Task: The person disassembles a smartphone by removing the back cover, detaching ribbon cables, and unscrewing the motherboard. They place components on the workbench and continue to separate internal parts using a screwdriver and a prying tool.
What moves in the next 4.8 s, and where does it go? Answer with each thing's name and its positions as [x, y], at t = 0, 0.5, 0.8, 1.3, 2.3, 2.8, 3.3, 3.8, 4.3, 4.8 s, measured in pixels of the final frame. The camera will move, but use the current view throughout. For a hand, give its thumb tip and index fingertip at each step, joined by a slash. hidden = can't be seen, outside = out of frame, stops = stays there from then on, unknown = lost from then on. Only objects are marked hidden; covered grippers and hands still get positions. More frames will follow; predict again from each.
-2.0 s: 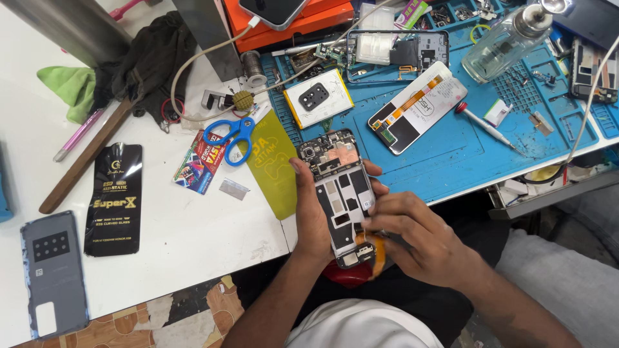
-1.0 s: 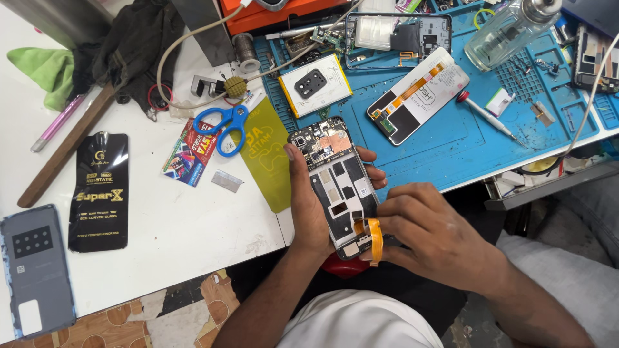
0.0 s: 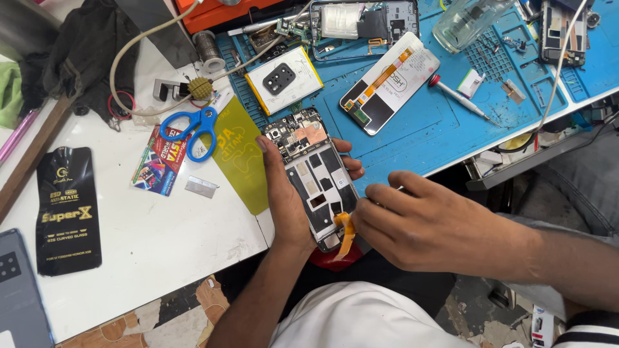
opened smartphone chassis with orange ribbon cable: [313, 178] [314, 170] [314, 174] [311, 177] [321, 177] [315, 172] [315, 182] [315, 184] [330, 181] [323, 182]
small black speaker module: [335, 240] [343, 223] [379, 173] [396, 132] stops
left hand: [255, 145]/[330, 141] [254, 135]/[327, 131] [249, 141]/[323, 127] [246, 144]/[320, 130] [276, 158]/[336, 137] [271, 157]/[331, 142] [308, 161]/[328, 142] [294, 175]/[331, 149] [364, 206]/[349, 143] [342, 181]/[335, 144]
right hand: [381, 232]/[370, 214] [404, 211]/[377, 192] [409, 186]/[403, 163] [428, 130]/[431, 122] [369, 242]/[364, 228] [359, 246]/[349, 232] [354, 194]/[349, 178] [357, 234]/[354, 191] [348, 202]/[377, 156] [424, 158]/[431, 147]

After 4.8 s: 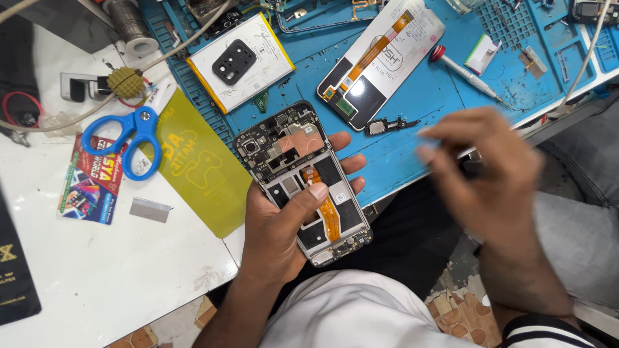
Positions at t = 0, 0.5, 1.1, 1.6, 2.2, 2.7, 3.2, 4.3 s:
opened smartphone chassis with orange ribbon cable: [303, 184] [305, 183] [293, 181] [295, 180] [291, 178] [264, 184] hidden hidden
steel razor blade: [532, 62] [532, 62] [525, 59] [520, 57] [565, 37] hidden hidden [524, 59]
left hand: [324, 184]/[315, 134] [323, 183]/[318, 132] [316, 184]/[304, 132] [314, 181]/[302, 128] [309, 179]/[298, 125] [281, 183]/[264, 131] unknown
right hand: [420, 145]/[428, 134] [505, 89]/[505, 82] [536, 63]/[543, 61] [513, 65]/[537, 58] [559, 41]/[568, 26] [495, 69]/[499, 60] [485, 80]/[495, 70] [486, 95]/[492, 78]

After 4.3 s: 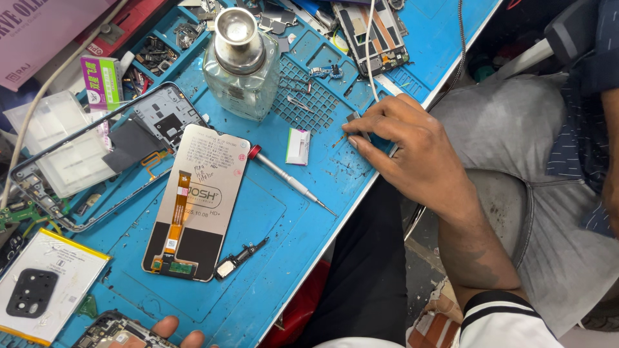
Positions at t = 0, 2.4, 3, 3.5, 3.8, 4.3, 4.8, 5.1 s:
steel razor blade: [353, 118] [357, 135] [361, 140] [360, 111] [337, 47] [358, 110] [312, 329] [299, 322]
right hand: [352, 143]/[348, 128] [350, 171]/[349, 153] [352, 177]/[351, 156] [345, 143]/[349, 126] [321, 84]/[327, 72] [353, 126]/[351, 103] [322, 315]/[314, 316] [311, 312]/[304, 310]

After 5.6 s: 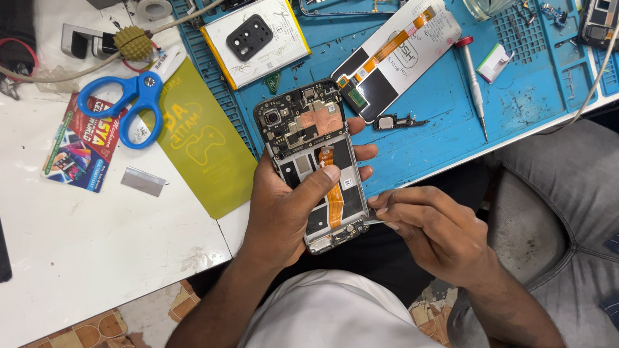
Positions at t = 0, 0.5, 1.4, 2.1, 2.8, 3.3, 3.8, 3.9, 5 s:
steel razor blade: [373, 218] [374, 218] [373, 220] [372, 221] [363, 219] [365, 223] [383, 209] [382, 202] [357, 194]
left hand: [335, 169]/[331, 113] [335, 168]/[330, 112] [334, 166]/[330, 111] [336, 164]/[330, 111] [330, 161]/[329, 110] [328, 161]/[323, 109] [331, 164]/[325, 110] [331, 164]/[326, 110] [339, 156]/[332, 104]
right hand: [384, 218]/[387, 211] [385, 219]/[388, 212] [384, 219]/[388, 212] [384, 219]/[388, 213] [375, 213]/[379, 208] [378, 220]/[380, 219] [391, 207]/[401, 200] [393, 207]/[404, 198] [378, 218]/[366, 202]

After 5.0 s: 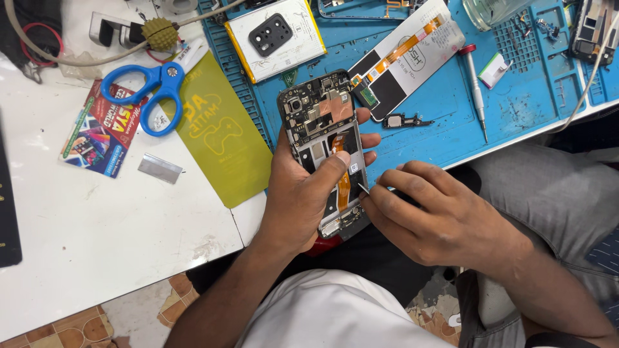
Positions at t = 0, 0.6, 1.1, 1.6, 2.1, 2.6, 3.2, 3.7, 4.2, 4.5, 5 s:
opened smartphone chassis with orange ribbon cable: [324, 154] [328, 156] [335, 160] [335, 159] [298, 152] [300, 160] [308, 170] [328, 182] [322, 172] [329, 174] [316, 168]
steel razor blade: [364, 189] [367, 188] [372, 196] [373, 219] [343, 250] [447, 124] [437, 115] stops
left hand: [346, 153]/[340, 103] [349, 156]/[342, 106] [353, 159]/[344, 108] [353, 156]/[341, 105] [321, 150]/[303, 97] [264, 148]/[316, 110] [236, 187]/[334, 126] [284, 236]/[330, 126] [266, 195]/[339, 119] [274, 197]/[329, 113] [249, 172]/[343, 123]
right hand: [380, 216]/[369, 200] [375, 209]/[369, 197] [370, 215]/[371, 207] [366, 227]/[368, 225] [348, 263]/[346, 255] [444, 131]/[450, 119] [389, 202]/[398, 190] [362, 229]/[366, 216] [363, 214]/[377, 189] [362, 193]/[365, 167] [375, 257]/[390, 247]

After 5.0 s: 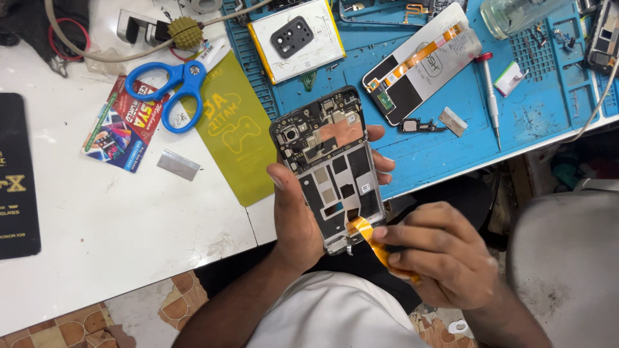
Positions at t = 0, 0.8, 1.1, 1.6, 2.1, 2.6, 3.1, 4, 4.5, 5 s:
opened smartphone chassis with orange ribbon cable: [330, 170] [327, 166] [328, 166] [334, 168] [335, 171] [340, 162] [338, 159] [341, 165] [338, 164] [335, 163]
left hand: [265, 172]/[357, 126] [265, 157]/[352, 122] [269, 158]/[356, 122] [283, 163]/[361, 129] [287, 160]/[361, 128] [293, 125]/[366, 114] [289, 116]/[372, 115] [299, 142]/[359, 118] [285, 131]/[367, 118] [279, 129]/[366, 116]
right hand: [384, 260]/[400, 251] [381, 255]/[391, 236] [367, 230]/[362, 215] [371, 235]/[369, 223] [373, 235]/[370, 226] [374, 224]/[364, 209] [371, 232]/[361, 211] [372, 238]/[362, 217] [371, 237]/[366, 220] [374, 237]/[384, 225]

